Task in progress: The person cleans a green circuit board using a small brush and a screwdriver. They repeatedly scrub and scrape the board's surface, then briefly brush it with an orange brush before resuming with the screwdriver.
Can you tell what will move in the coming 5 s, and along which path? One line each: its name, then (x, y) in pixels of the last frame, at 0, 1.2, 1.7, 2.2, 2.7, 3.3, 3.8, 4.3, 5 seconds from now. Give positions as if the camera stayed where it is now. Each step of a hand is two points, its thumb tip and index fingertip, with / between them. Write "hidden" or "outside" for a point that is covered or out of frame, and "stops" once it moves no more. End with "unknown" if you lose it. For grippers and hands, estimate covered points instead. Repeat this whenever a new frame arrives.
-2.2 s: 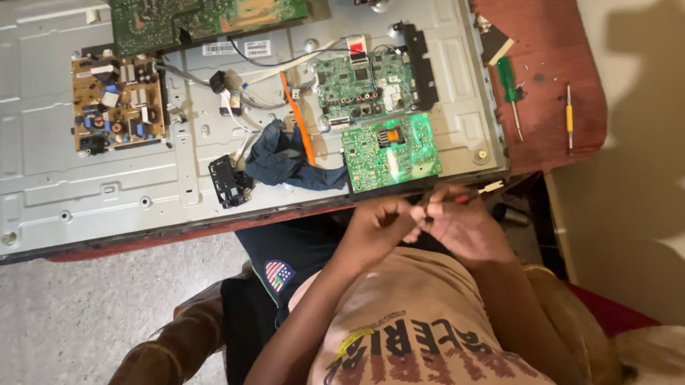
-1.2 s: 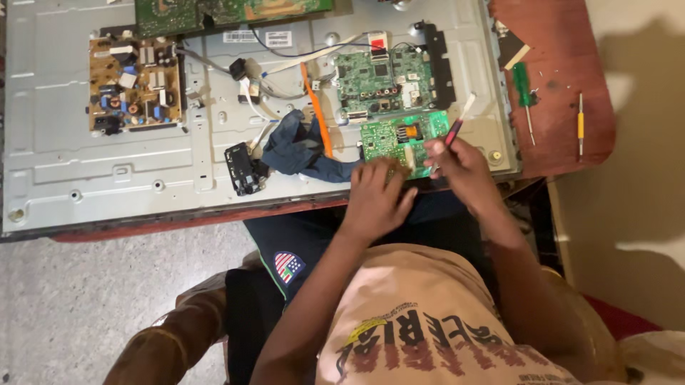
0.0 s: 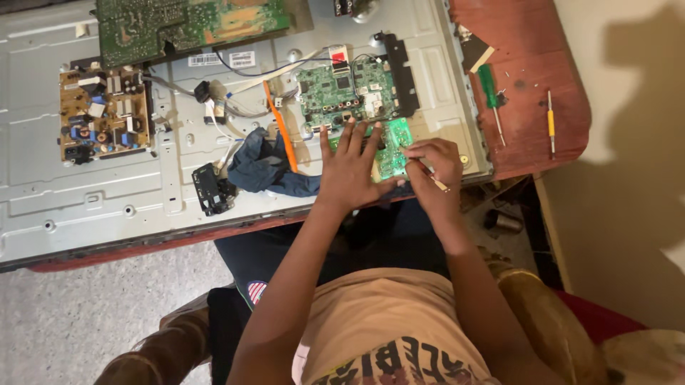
red and black screwdriver-like scraper: (427, 171) (418, 161) (426, 163) (462, 192) (435, 235) (449, 198) (433, 184) (419, 192) (425, 199)
left hand: (400, 181)/(376, 124) (399, 187)/(379, 124) (401, 183)/(376, 121) (414, 191)/(420, 167) (393, 216)/(401, 218) (391, 196)/(367, 123) (392, 186)/(377, 126) stops
right hand: (413, 162)/(409, 154) (408, 156)/(410, 149) (410, 154)/(410, 146) (478, 186)/(466, 183) (465, 229)/(436, 227) (427, 196)/(426, 184) (411, 179)/(414, 173) (402, 182)/(408, 176) (411, 198)/(423, 194)

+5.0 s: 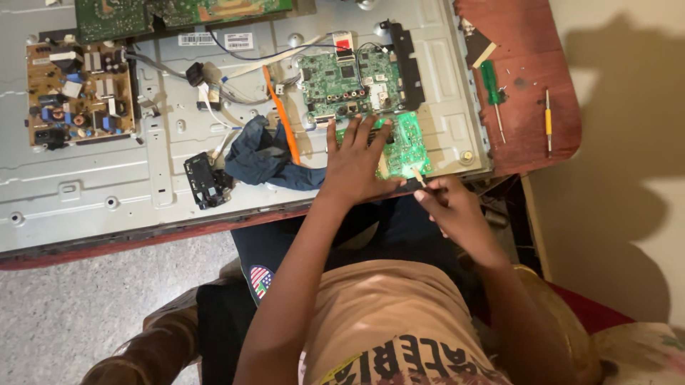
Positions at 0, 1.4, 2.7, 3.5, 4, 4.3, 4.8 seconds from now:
red and black screwdriver-like scraper: (433, 195) hidden (455, 161) hidden hidden hidden hidden
left hand: (401, 185)/(387, 121) (405, 184)/(390, 124) (404, 187)/(388, 127) (402, 187)/(387, 127) (401, 189)/(386, 127) (401, 198)/(378, 125) (393, 198)/(364, 130)
right hand: (421, 194)/(430, 189) (447, 173)/(444, 158) (430, 159)/(444, 158) (426, 200)/(417, 174) (420, 205)/(413, 184) (422, 204)/(412, 178) (408, 206)/(395, 179)

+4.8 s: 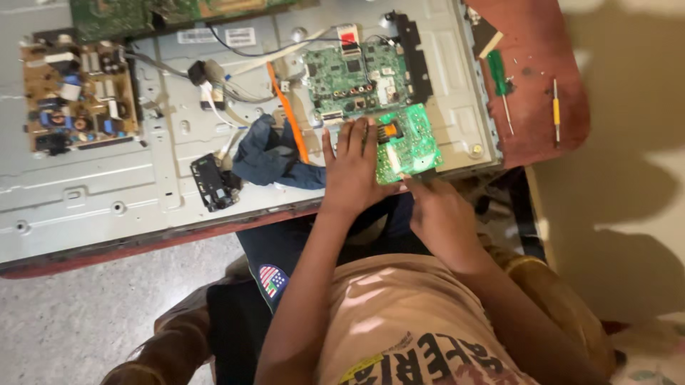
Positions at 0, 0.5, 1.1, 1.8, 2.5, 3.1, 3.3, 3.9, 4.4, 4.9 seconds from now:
orange toothbrush: (288, 112) (288, 112) (288, 112) (335, 107) (407, 163) (420, 192) (454, 154) (417, 180) (416, 155) (412, 182)
left hand: (400, 191)/(369, 123) (397, 193)/(370, 129) (399, 192)/(367, 122) (336, 111)/(333, 105) (397, 182)/(362, 119) (396, 189)/(363, 119) (396, 190)/(362, 119) (397, 189)/(364, 119) (393, 186)/(365, 121) (391, 185)/(364, 118)
right hand: (416, 200)/(402, 173) (400, 191)/(395, 163) (419, 179)/(419, 159) (495, 167)/(450, 196) (417, 198)/(415, 168) (442, 241)/(434, 198) (465, 198)/(466, 160) (433, 219)/(422, 184) (431, 192)/(422, 160) (421, 212)/(416, 180)

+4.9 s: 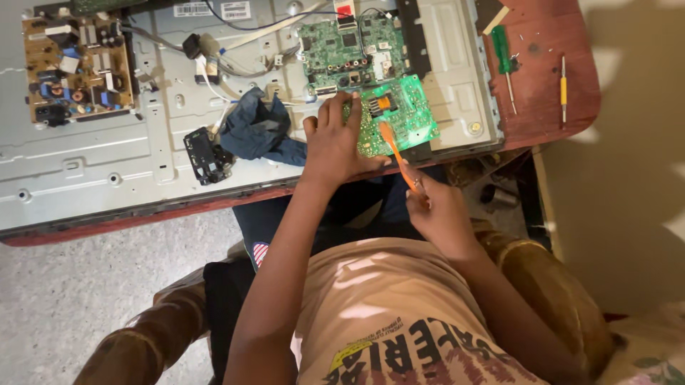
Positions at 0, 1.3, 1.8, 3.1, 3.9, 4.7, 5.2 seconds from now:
orange toothbrush: (401, 163) (404, 175) (446, 164) (431, 106) (384, 137) (443, 156) (396, 168)
right hand: (411, 194)/(407, 161) (417, 219)/(415, 185) (448, 195)/(455, 163) (433, 145)/(437, 107) (406, 165)/(394, 126) (444, 199)/(446, 159) (419, 213)/(413, 177)

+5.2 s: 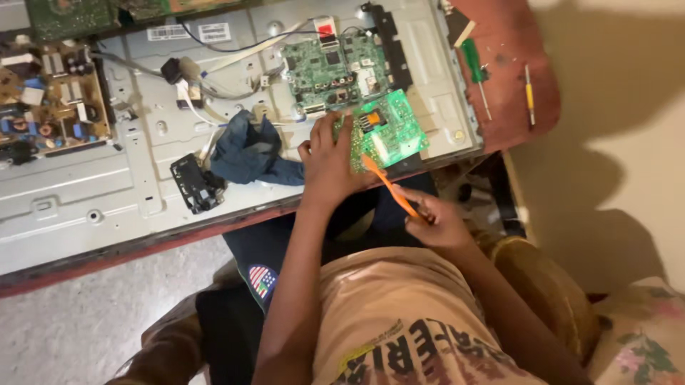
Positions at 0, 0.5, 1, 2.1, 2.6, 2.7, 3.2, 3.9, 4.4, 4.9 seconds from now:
small bright green circuit board: (378, 133) (380, 145) (382, 145) (221, 183) (228, 218) (225, 226) (245, 217) (326, 162) (358, 152) (386, 155)
orange toothbrush: (390, 187) (447, 192) (420, 216) (393, 190) (518, 100) (427, 153) (417, 169) (421, 191) (414, 214) (481, 171)
left hand: (382, 189)/(351, 123) (382, 186)/(355, 124) (389, 213)/(384, 178) (256, 214)/(205, 174) (266, 252)/(196, 218) (262, 254)/(196, 221) (283, 249)/(216, 214) (351, 198)/(284, 149) (368, 192)/(319, 129) (376, 198)/(366, 119)
right hand: (415, 228)/(406, 194) (450, 221)/(454, 188) (435, 238)/(429, 219) (458, 173)/(460, 174) (478, 154)/(480, 161) (437, 183)/(441, 189) (421, 201)/(416, 186) (431, 224)/(422, 204) (437, 222)/(428, 211) (475, 200)/(474, 188)

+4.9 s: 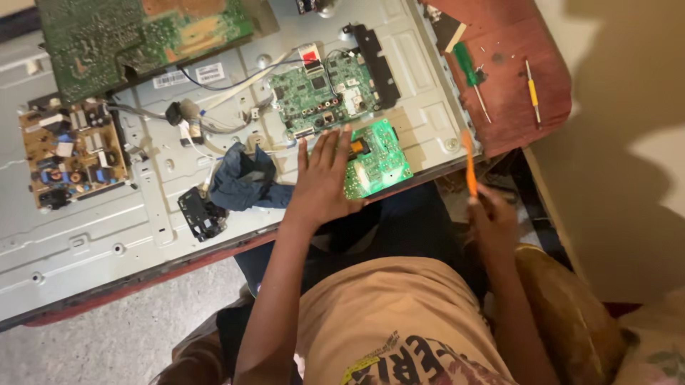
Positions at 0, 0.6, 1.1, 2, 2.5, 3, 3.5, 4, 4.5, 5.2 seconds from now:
red and black screwdriver-like scraper: hidden hidden (411, 192) (387, 228) (397, 188) (396, 189) (394, 186) (431, 209) (429, 223) (391, 194)
orange toothbrush: (471, 171) (423, 151) stops
left hand: (363, 205)/(343, 127) (372, 209)/(349, 133) (389, 197)/(390, 179) (312, 201)/(314, 202) (371, 202)/(332, 133) (371, 202)/(336, 136) (373, 202)/(339, 135) (396, 216)/(395, 183) (382, 206)/(393, 206) (369, 200)/(344, 131)
right hand: (472, 200)/(473, 186) (471, 141)/(473, 122) (417, 196)/(400, 194) (391, 245)/(389, 236) (380, 183)/(383, 176) (381, 178)/(385, 173) (376, 177)/(384, 173) (436, 216)/(442, 207) (434, 229)/(432, 220) (377, 190)/(381, 182)

